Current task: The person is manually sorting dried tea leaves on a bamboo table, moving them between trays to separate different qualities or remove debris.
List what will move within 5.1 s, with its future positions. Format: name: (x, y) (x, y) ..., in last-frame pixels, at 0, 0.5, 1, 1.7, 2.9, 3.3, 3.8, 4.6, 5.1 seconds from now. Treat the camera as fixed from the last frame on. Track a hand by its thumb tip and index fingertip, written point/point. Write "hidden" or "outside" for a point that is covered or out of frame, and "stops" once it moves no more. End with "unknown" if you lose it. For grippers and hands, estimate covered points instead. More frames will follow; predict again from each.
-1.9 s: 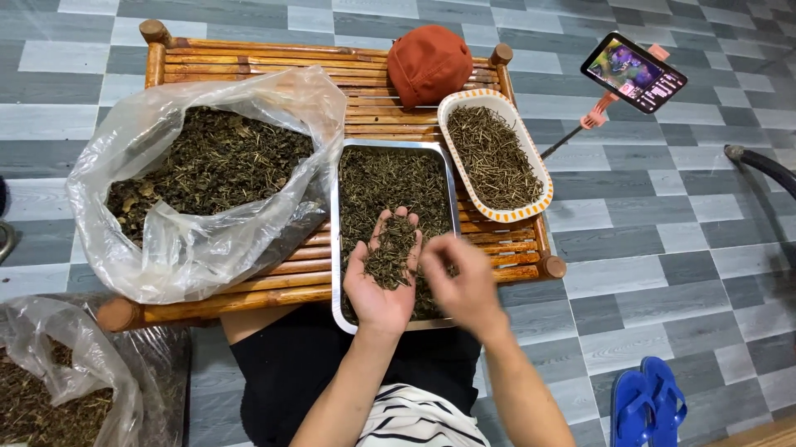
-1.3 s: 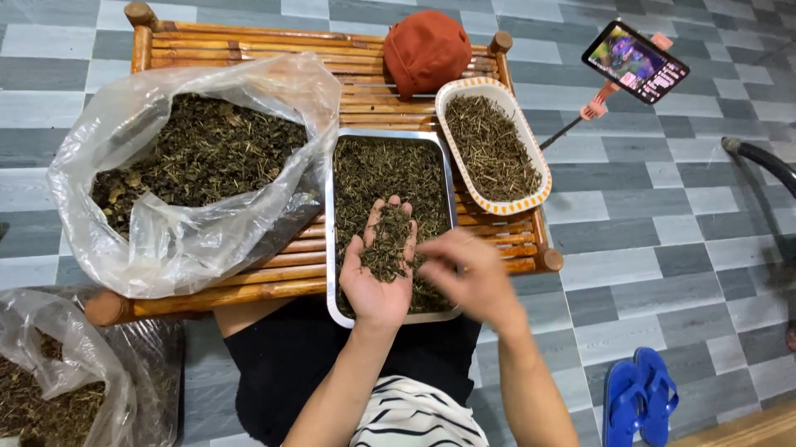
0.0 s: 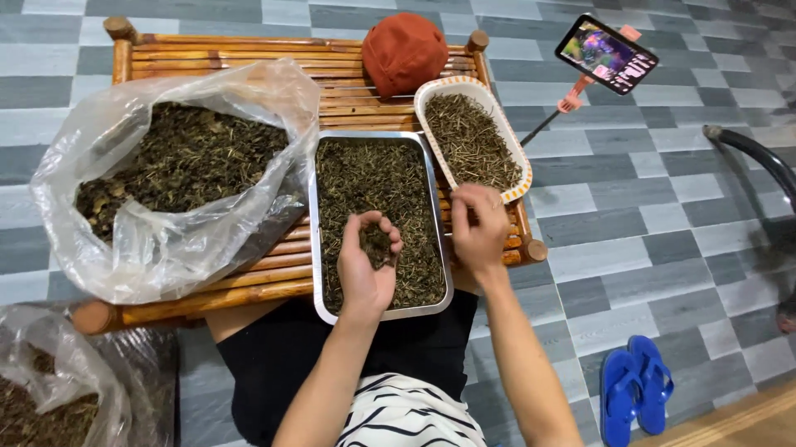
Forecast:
left hand: (353, 216)/(379, 215) (403, 188)/(403, 183) (416, 260)/(389, 195) (416, 218)/(385, 155) (398, 241)/(420, 163) (374, 207)/(412, 179) (376, 273)/(390, 186) (386, 190)/(396, 153) (399, 276)/(419, 200)
right hand: (456, 198)/(451, 196) (448, 213)/(442, 213) stops

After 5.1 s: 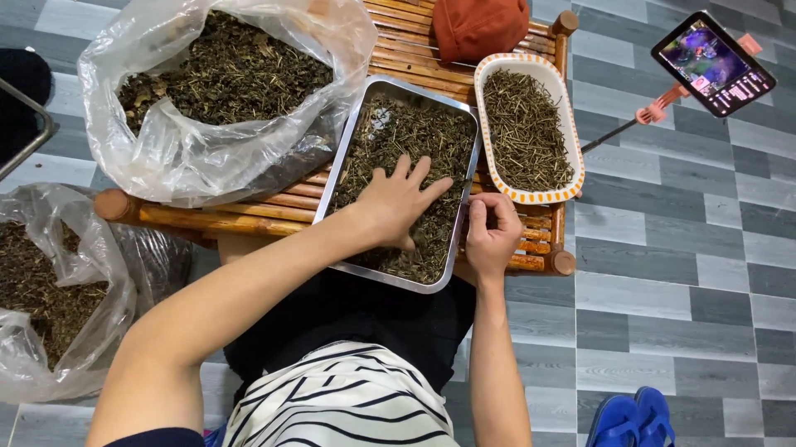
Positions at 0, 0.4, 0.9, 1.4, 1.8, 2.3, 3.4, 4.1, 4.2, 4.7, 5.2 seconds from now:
handful of dried tea leaves: hidden hidden hidden hidden hidden (397, 205) (387, 221) (384, 219) (383, 219) (383, 223) (383, 228)
left hand: (409, 250)/(450, 177) (399, 161)/(434, 157) (394, 265)/(402, 198) (412, 257)/(417, 204) (408, 228)/(417, 206) (405, 171)/(421, 181) (377, 190)/(404, 175) (367, 190)/(399, 173) (367, 191)/(398, 174) (365, 194)/(396, 175) (367, 197)/(395, 178)
right hand: (480, 197)/(470, 200) (479, 197)/(470, 200) (479, 197)/(470, 200) (479, 196)/(469, 200) (478, 196)/(470, 200) (479, 195)/(470, 200) (460, 203)/(417, 231) (458, 221)/(425, 256) (460, 219)/(429, 253) (409, 204)/(405, 189) (400, 205)/(394, 204)

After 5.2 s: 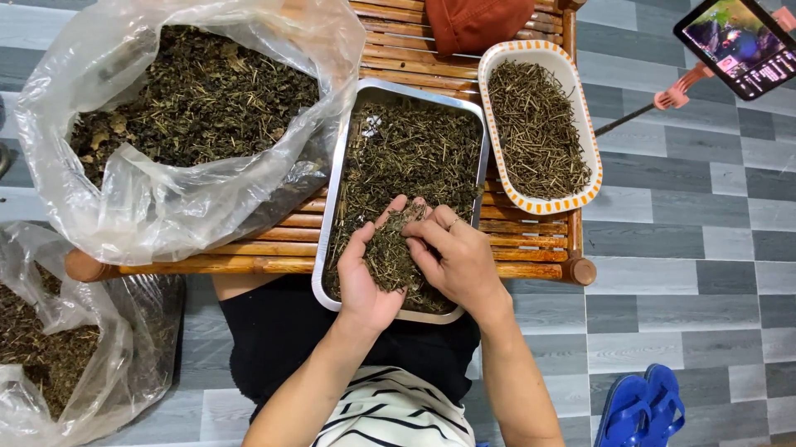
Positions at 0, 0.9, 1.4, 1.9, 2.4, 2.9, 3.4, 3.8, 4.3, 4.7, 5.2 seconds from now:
right hand: (410, 235)/(403, 233) (424, 229)/(419, 228) (526, 183)/(511, 169) (457, 259)/(415, 267) (458, 271)/(411, 280) (497, 248)/(436, 260) (473, 276)/(430, 304) (495, 259)/(443, 285) (493, 260)/(443, 270) (504, 264)/(449, 284) (470, 276)/(432, 307)

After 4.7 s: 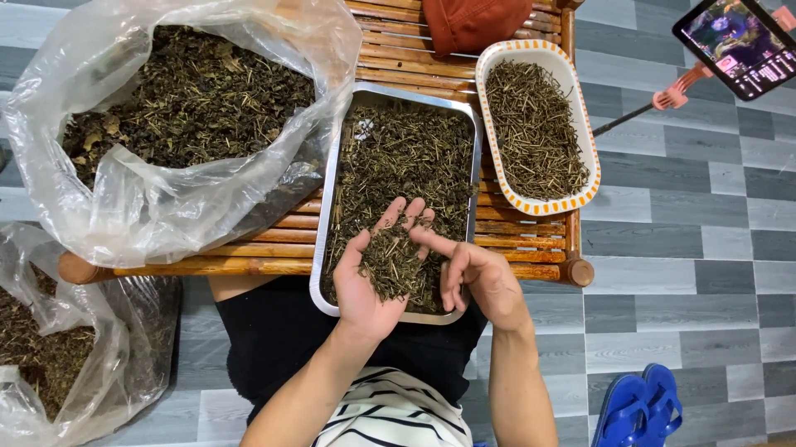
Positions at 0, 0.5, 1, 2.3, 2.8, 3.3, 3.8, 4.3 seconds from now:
right hand: (501, 269)/(446, 287) (467, 282)/(429, 311) (474, 286)/(438, 304) (464, 281)/(440, 300) (456, 274)/(437, 290) (429, 242)/(433, 235) (422, 234)/(416, 232) (420, 268)/(411, 269)

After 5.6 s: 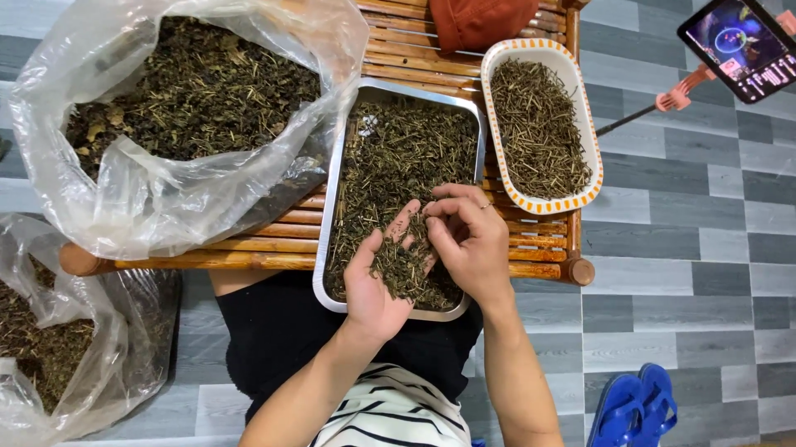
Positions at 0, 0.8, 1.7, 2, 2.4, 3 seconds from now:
left hand: (377, 229)/(413, 203) (375, 228)/(414, 201) (373, 221)/(406, 208) (377, 222)/(401, 223) (383, 222)/(410, 216) (382, 233)/(416, 207)
right hand: (434, 216)/(431, 212) (559, 162)/(561, 158) (419, 230)/(410, 208) (420, 231)/(415, 223) (421, 225)/(417, 228) (437, 230)/(440, 234)

